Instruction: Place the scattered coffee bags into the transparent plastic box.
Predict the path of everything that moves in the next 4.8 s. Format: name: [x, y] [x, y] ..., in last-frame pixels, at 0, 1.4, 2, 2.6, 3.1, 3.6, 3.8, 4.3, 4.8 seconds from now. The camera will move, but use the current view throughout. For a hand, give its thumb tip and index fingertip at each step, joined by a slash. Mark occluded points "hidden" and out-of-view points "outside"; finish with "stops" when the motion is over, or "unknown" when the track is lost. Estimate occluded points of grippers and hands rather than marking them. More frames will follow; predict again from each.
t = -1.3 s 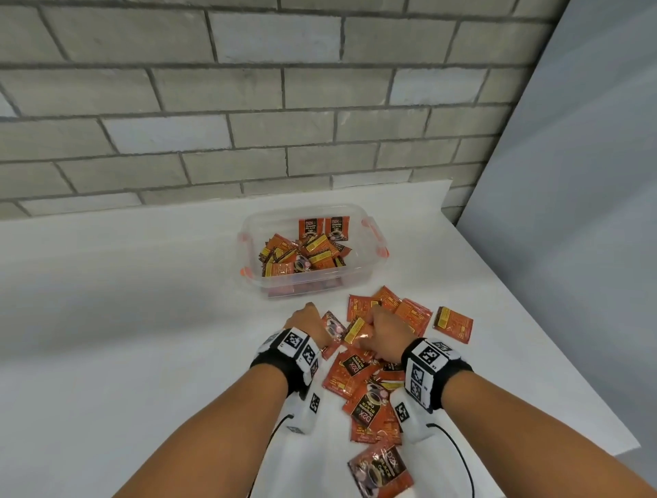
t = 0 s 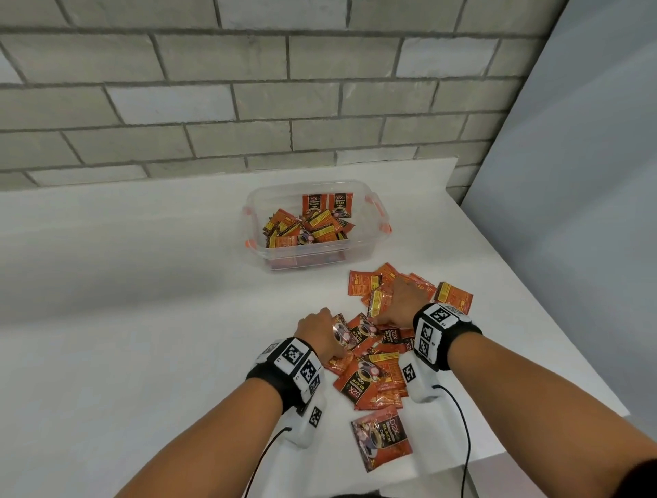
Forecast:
handful of orange and black coffee bags: [347, 335] [325, 322] [283, 225] [294, 226] [288, 223] stops
handful of orange and yellow coffee bags: [379, 303] [368, 368] [348, 234] [320, 221] [325, 226] stops
orange coffee bag with cup picture: [381, 438] [381, 438] [381, 438] [381, 438] [381, 438] [381, 438] [384, 436] [395, 431] [382, 382]
small pile of orange coffee bags: [380, 388] [380, 388] [380, 388] [380, 388] [380, 388] [380, 388] [380, 388] [372, 376] [367, 390]
orange coffee bag with black label: [395, 337] [395, 337] [395, 337] [395, 337] [395, 337] [395, 337] [395, 337] [395, 337] [386, 323]
left hand: [346, 353]/[331, 324] [329, 330]/[319, 317] [281, 228]/[281, 225] [289, 228]/[278, 225] [303, 251]/[298, 250] [388, 361]/[379, 338] [385, 364]/[379, 345] [359, 337]/[356, 332] [384, 338]/[367, 297]
right hand: [370, 321]/[394, 284] [373, 373]/[368, 359] [356, 239]/[350, 229] [328, 220]/[332, 212] [369, 253]/[362, 241] [384, 436]/[358, 404] [388, 435]/[366, 409] [394, 437]/[376, 405] [384, 398]/[365, 349]

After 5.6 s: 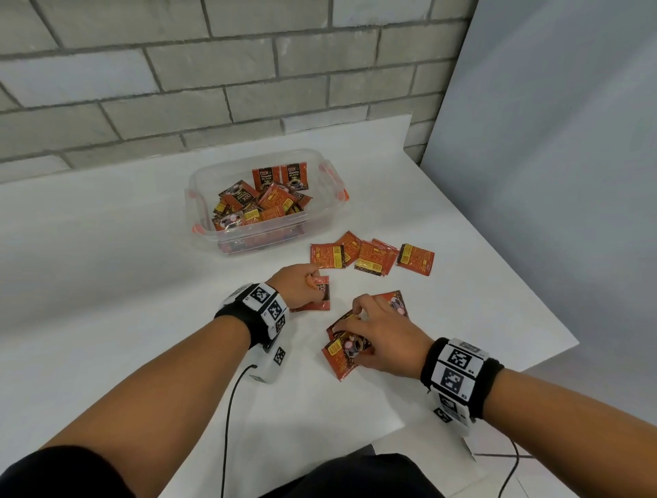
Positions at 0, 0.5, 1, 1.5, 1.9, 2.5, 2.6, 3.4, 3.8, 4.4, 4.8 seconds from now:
orange coffee bag with cup picture: [352, 341] [392, 305] [391, 303] [339, 218] [272, 181] [269, 193] stops
small pile of orange coffee bags: [338, 358] [352, 341] [355, 329] [254, 214] [249, 209] [235, 217] [233, 218] [233, 218] [233, 218] [233, 218] hidden
orange coffee bag with black label: [317, 294] [344, 305] [359, 316] [250, 199] [239, 191] hidden hidden hidden hidden hidden hidden
orange coffee bag with cup picture: [391, 305] [397, 321] [392, 317] [341, 235] [283, 204] hidden hidden hidden hidden hidden hidden
orange coffee bags with yellow strips: [335, 253] [335, 253] [335, 253] [335, 253] [335, 253] [335, 253] [335, 253] [345, 248] [352, 251] [285, 233] [216, 184]
few overlapping orange coffee bags: [375, 258] [375, 258] [375, 258] [375, 258] [375, 258] [375, 258] [375, 258] [375, 258] [368, 260] [375, 259] [311, 183]
orange coffee bag with yellow strip: [416, 259] [416, 259] [416, 259] [416, 259] [416, 259] [416, 259] [416, 259] [402, 254] [381, 265] [390, 265] [324, 188]
left hand: [323, 297]/[318, 287] [368, 327]/[343, 304] [366, 344]/[359, 305] [273, 193]/[261, 196] [236, 192]/[234, 195] [259, 196]/[257, 182] [295, 216]/[295, 207] [342, 258]/[329, 244] [350, 261]/[335, 240] [280, 227]/[284, 216] [212, 185]/[202, 172]
right hand: [350, 353]/[331, 321] [386, 322]/[381, 290] [387, 319]/[389, 294] [342, 210]/[341, 213] [270, 185]/[279, 184] [316, 173]/[319, 172] [350, 191]/[353, 191] [389, 257]/[402, 242] [372, 271]/[383, 252] [376, 269]/[390, 252] [319, 178]/[313, 176]

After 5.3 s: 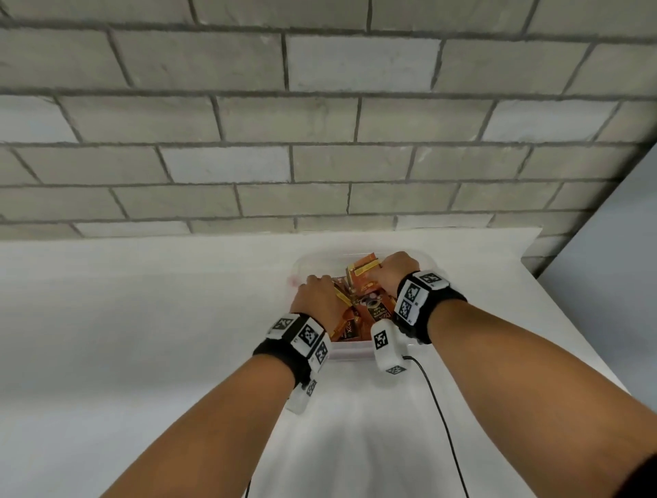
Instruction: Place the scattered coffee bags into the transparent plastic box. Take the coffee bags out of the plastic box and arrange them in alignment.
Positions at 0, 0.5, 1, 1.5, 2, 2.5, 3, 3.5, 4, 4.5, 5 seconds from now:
transparent plastic box with orange latches: [361, 303] [363, 303] [382, 358] [376, 423] [385, 483] outside [387, 494] stops
left hand: [342, 296]/[327, 291] [301, 309]/[285, 285] [303, 365]/[287, 331] [283, 456]/[265, 397] outside/[258, 437] outside/[265, 454] outside/[267, 434] outside/[265, 434] outside/[267, 438] outside/[265, 434] outside/[270, 419]
right hand: [362, 276]/[375, 281] [427, 287]/[438, 273] [470, 383]/[474, 353] [493, 458]/[499, 416] outside/[517, 468] outside/[526, 492] [422, 447]/[434, 439] [350, 465]/[382, 439] [365, 460]/[384, 462] [410, 419]/[423, 417] [399, 413]/[411, 420]

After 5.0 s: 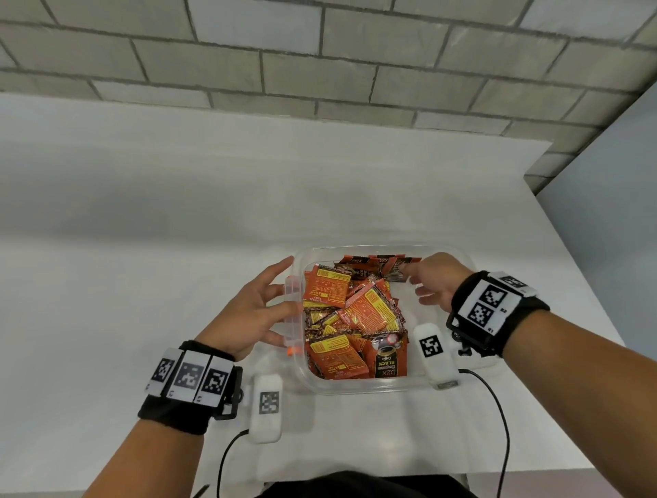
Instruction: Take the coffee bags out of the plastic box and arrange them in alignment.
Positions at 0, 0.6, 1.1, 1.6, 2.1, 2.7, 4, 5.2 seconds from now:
stack of orange coffee bags: hidden hidden hidden hidden [372, 318] [373, 316] [407, 286] [402, 221]
left hand: [302, 307]/[294, 258] [304, 306]/[295, 258] [303, 305]/[295, 258] [302, 304]/[294, 257] [309, 305]/[298, 259] [307, 304]/[298, 259] [305, 307]/[298, 259] [426, 224]/[431, 218]
right hand: [400, 268]/[408, 278] [362, 263]/[361, 281] [341, 245]/[344, 283] [357, 268]/[371, 295] [369, 274]/[362, 311] [375, 311]/[379, 285] [401, 292]/[402, 272] [421, 242]/[426, 216]

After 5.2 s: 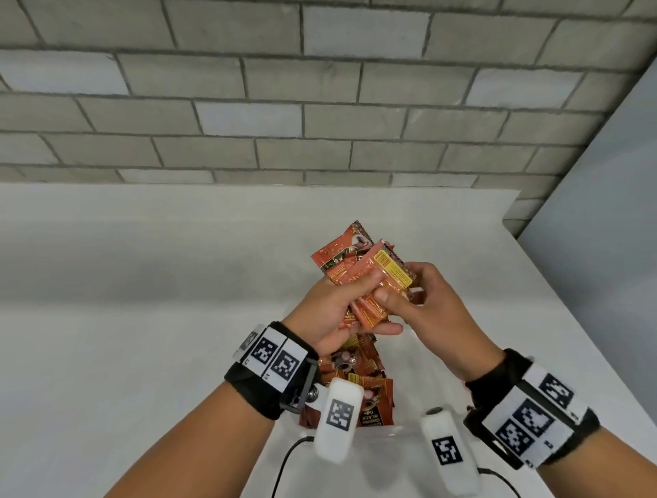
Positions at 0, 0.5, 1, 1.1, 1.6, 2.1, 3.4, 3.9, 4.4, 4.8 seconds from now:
stack of orange coffee bags: [364, 273] [365, 287] [384, 295] [391, 295] [391, 304] [392, 300] [398, 294] [385, 308] [385, 312] [387, 307]
left hand: [383, 274]/[393, 268] [384, 304]/[385, 281] [369, 291]/[376, 286] [374, 297]/[378, 284] [373, 299]/[387, 293] [363, 291]/[384, 296] [401, 277]/[407, 271] [392, 302]/[403, 305] [398, 296]/[413, 302] [374, 263]/[408, 280]
right hand: [377, 290]/[389, 267] [429, 292]/[431, 280] [417, 296]/[421, 285] [427, 294]/[427, 276] [419, 304]/[406, 284] [422, 297]/[409, 278] [393, 290]/[377, 269] [360, 350]/[379, 238] [362, 356]/[366, 249] [365, 348]/[368, 260]

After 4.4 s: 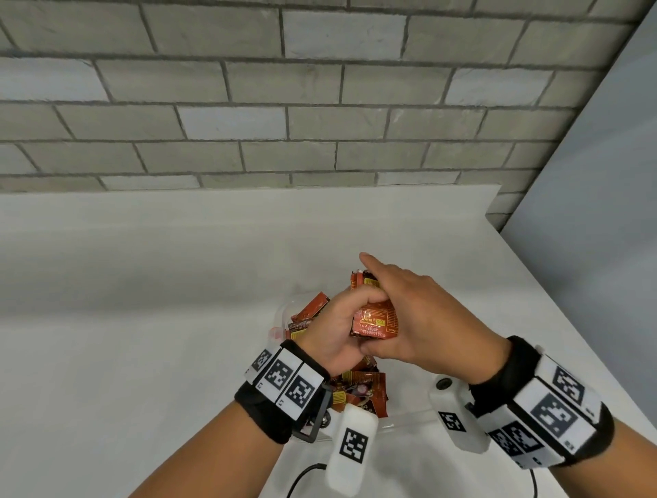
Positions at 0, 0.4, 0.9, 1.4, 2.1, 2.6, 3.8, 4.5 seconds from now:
stack of orange coffee bags: [374, 306] [376, 301] [372, 300] [372, 303] [374, 315] [370, 313] [360, 309] [357, 307]
left hand: [386, 290]/[400, 294] [362, 259]/[395, 274] [356, 257]/[396, 270] [360, 266]/[389, 278] [394, 301]/[396, 292] [381, 306]/[393, 275] [365, 280]/[387, 289] [389, 330]/[396, 296]
right hand: [353, 350]/[353, 246] [356, 342]/[356, 256] [350, 339]/[350, 260] [352, 341]/[351, 267] [356, 354]/[352, 280] [355, 348]/[352, 275] [387, 301]/[392, 301] [390, 287]/[386, 258]

